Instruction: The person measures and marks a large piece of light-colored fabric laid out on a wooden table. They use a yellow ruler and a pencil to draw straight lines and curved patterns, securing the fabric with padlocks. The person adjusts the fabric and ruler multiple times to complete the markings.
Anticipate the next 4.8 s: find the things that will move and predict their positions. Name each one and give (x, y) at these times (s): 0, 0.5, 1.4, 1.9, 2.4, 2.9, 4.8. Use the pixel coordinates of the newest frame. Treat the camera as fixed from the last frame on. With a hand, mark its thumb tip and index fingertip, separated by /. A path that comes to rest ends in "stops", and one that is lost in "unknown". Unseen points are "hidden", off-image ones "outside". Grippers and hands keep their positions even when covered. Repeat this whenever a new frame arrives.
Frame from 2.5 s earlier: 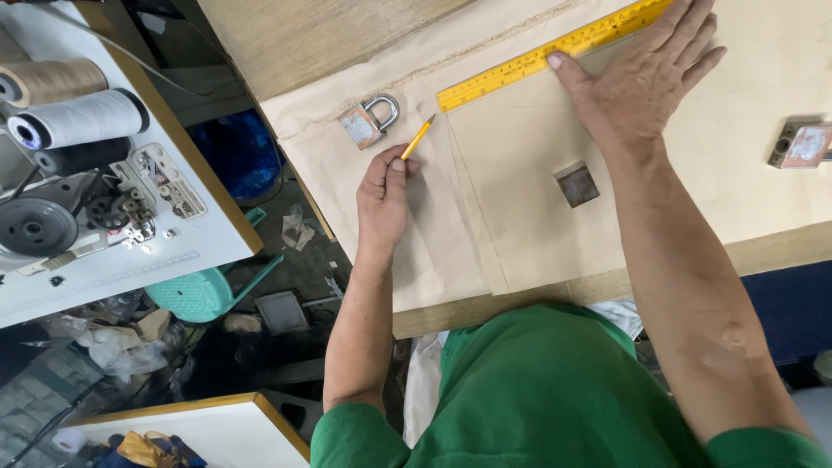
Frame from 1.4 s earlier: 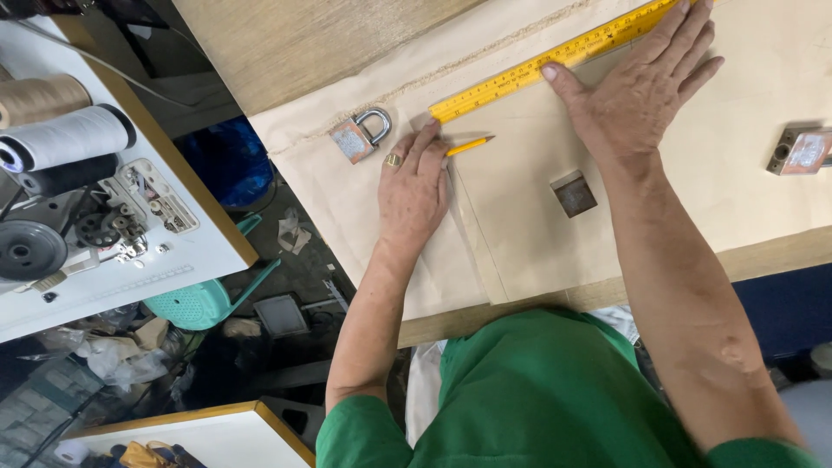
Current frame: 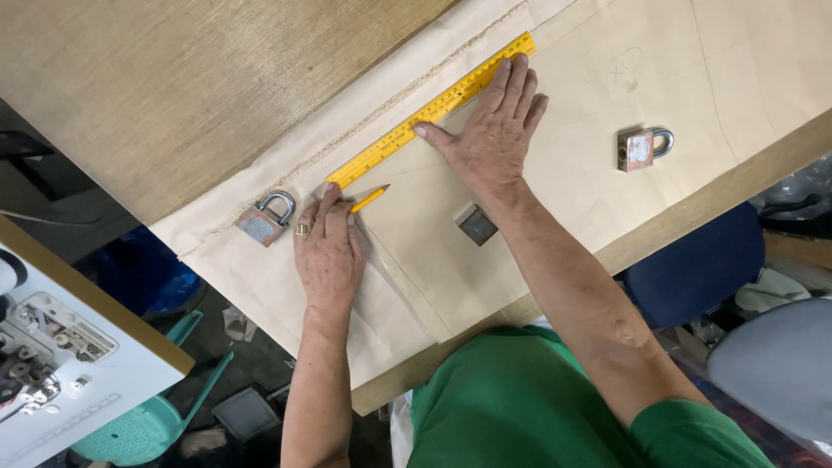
yellow ruler: (430, 112) (431, 108) (421, 122) (392, 227) (387, 217) (387, 220) (405, 260)
yellow pencil: (368, 200) (341, 220) (274, 270) (331, 279) (329, 203) (329, 197) (383, 341)
left hand: (346, 212)/(348, 203) (418, 118)/(435, 94) (258, 304)/(261, 280) (330, 306)/(322, 287) (339, 236)/(321, 212) (334, 229)/(321, 206) (382, 369)/(380, 350)
right hand: (409, 126)/(510, 62) (425, 123)/(511, 61) (423, 132)/(504, 68) (398, 268)/(361, 178) (401, 260)/(346, 176) (398, 261)/(345, 176) (413, 301)/(375, 221)

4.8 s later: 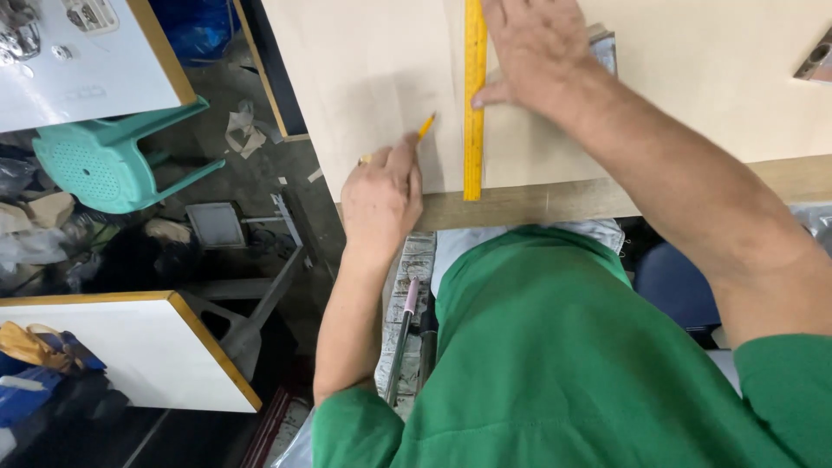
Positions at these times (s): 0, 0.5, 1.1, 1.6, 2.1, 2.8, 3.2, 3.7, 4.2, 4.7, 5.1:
yellow ruler: (474, 78) (476, 99) (478, 122) (472, 131) (469, 133) (520, 123) outside outside outside outside outside
yellow pencil: (425, 127) (451, 65) (441, 183) (455, 141) (465, 244) (527, 240) (643, 153) (538, 59) (538, 47) outside outside
tan paper pattern: (741, 65) (741, 65) (741, 65) (741, 65) (741, 65) (741, 65) (741, 65) (741, 65) (741, 65) (741, 65) outside
square padlock body without shackle: (601, 52) (601, 52) (601, 52) (601, 52) (601, 52) (601, 52) (601, 52) outside outside outside outside
left hand: (408, 159)/(416, 138) (440, 106)/(439, 73) (427, 213)/(431, 189) (447, 180)/(444, 149) (446, 256)/(452, 256) (514, 234)/(509, 235) (625, 139)/(616, 125) (517, 80)/(517, 72) (523, 78)/(520, 74) outside outside

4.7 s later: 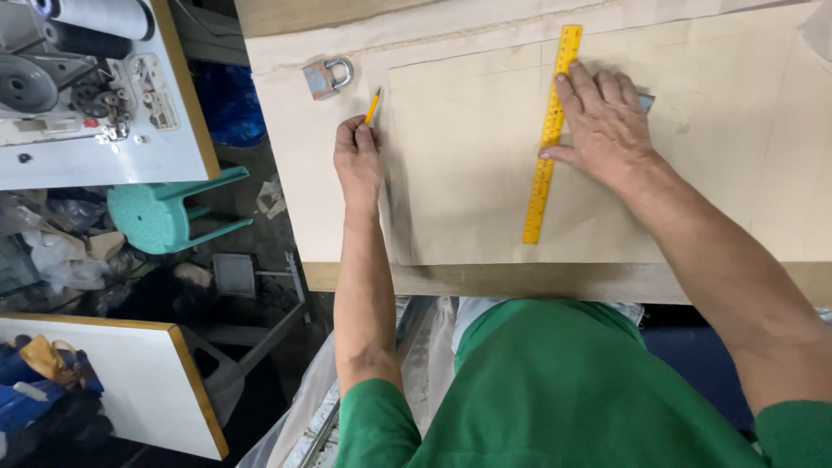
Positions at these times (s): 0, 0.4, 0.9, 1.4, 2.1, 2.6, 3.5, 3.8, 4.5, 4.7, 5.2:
yellow ruler: (551, 134) (556, 127) (556, 127) (556, 127) (556, 127) (556, 127) (556, 127) (556, 127) (575, 129) (711, 74) (791, 28)
yellow pencil: (372, 108) (390, 113) (376, 84) (430, 50) (495, 35) (512, 35) (535, 14) (586, 115) (804, 156) (830, 143) outside
left hand: (361, 128)/(369, 122) (373, 127)/(381, 124) (359, 96)/(370, 93) (403, 51)/(416, 48) (474, 23)/(490, 33) (501, 26)/(514, 41) (511, 23)/(523, 2) (571, 121)/(575, 110) (582, 155)/(569, 147) (699, 116)/(685, 106) (757, 105)/(787, 36)
right hand: (538, 157)/(562, 73) (550, 155)/(565, 68) (552, 152)/(566, 68) (553, 148)/(565, 65) (553, 148)/(557, 68) (550, 148)/(555, 67) (548, 147)/(557, 67) (584, 131)/(588, 107) (795, 140)/(805, 117) (819, 126)/(822, 105) outside

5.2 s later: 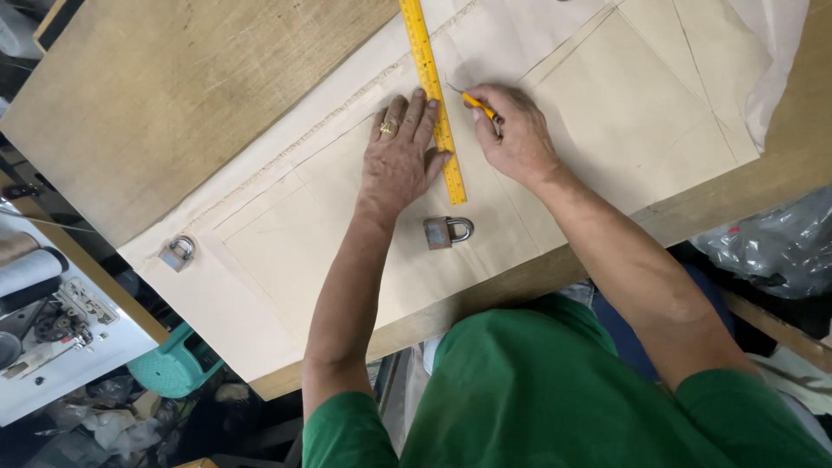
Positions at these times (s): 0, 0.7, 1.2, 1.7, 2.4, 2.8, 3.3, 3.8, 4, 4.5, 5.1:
yellow ruler: (433, 94) (440, 91) (440, 92) (404, 84) (402, 93) (401, 90) (405, 107) (371, 147) (353, 182) (232, 278) (458, 231)
yellow pencil: (478, 105) (464, 84) (515, 100) (779, 100) (764, 132) (756, 149) (747, 168) (724, 168) (624, 209) (394, 355) (409, 361)
tan paper pattern: (474, 182) (474, 182) (474, 182) (474, 182) (474, 182) (474, 182) (467, 172) (468, 174) (466, 183) (411, 206) (406, 198)
left hand: (449, 153)/(433, 101) (450, 148)/(438, 92) (452, 149)/(439, 92) (419, 135)/(401, 120) (416, 139)/(398, 125) (414, 136)/(396, 123) (412, 138)/(405, 132) (371, 190)/(375, 187) (358, 229)/(361, 226) (261, 323)/(260, 320) (448, 302)/(450, 280)
right hand: (476, 111)/(465, 94) (462, 91)/(452, 66) (511, 105)/(497, 95) (720, 130)/(751, 100) (736, 86)/(763, 45) unknown

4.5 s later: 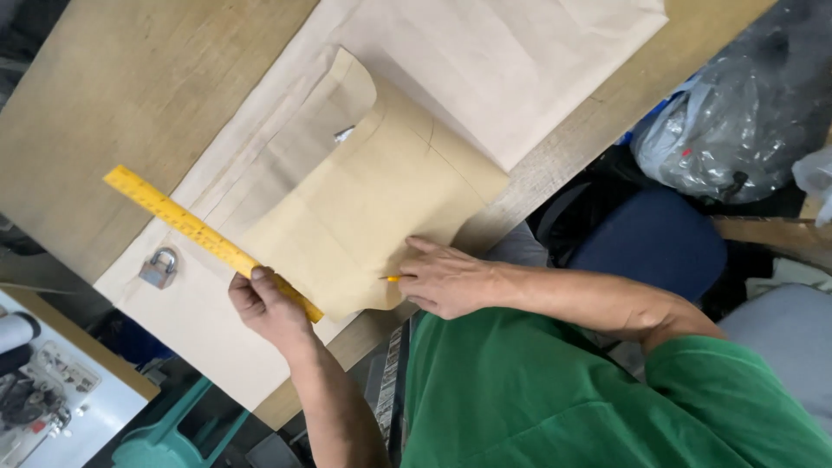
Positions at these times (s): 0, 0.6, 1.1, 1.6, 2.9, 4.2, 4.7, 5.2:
yellow ruler: (214, 243) (424, 146) (505, 80) (539, 55) stops
yellow pencil: (393, 278) (412, 297) (437, 264) (462, 230) (559, 150) hidden hidden hidden
tan paper pattern: (383, 175) (381, 178) (371, 190) (401, 177) (407, 186) hidden hidden hidden
padlock with silver shackle: (159, 268) (159, 268) (159, 268) (159, 268) (159, 268) (152, 259) (150, 262) (243, 280)
left hand: (251, 276)/(249, 274) (428, 181)/(426, 168) (520, 92)/(520, 91) (340, 238)/(327, 222) (369, 219)/(347, 199) (160, 258)/(141, 262) (138, 267)/(139, 267) (237, 285)/(208, 278)
right hand: (410, 295)/(404, 294) (428, 311)/(435, 307) (461, 304)/(465, 305) (477, 253)/(477, 250) (578, 159)/(567, 163) unknown

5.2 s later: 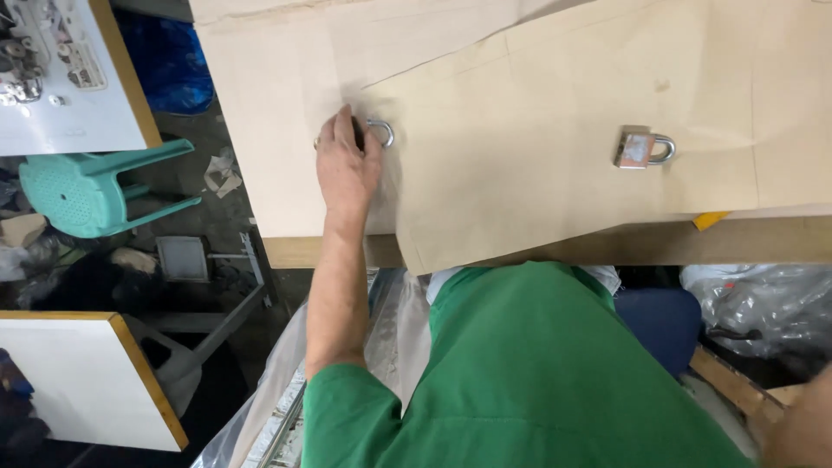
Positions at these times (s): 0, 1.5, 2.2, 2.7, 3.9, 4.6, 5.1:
yellow pencil: hidden hidden (662, 156) (714, 118) (679, 143) outside outside
tan paper pattern: hidden (677, 101) (659, 116) (660, 131) (460, 47) outside hidden
padlock with silver shackle: (370, 134) (445, 157) hidden hidden (457, 148) (457, 148) hidden
padlock with silver shackle: (643, 149) (643, 149) (644, 157) (675, 145) (672, 127) (607, 158) (607, 158)
left hand: (364, 134)/(343, 106) (447, 155)/(426, 132) (540, 253)/(493, 225) (519, 194)/(538, 223) (317, 182)/(336, 171) outside unknown

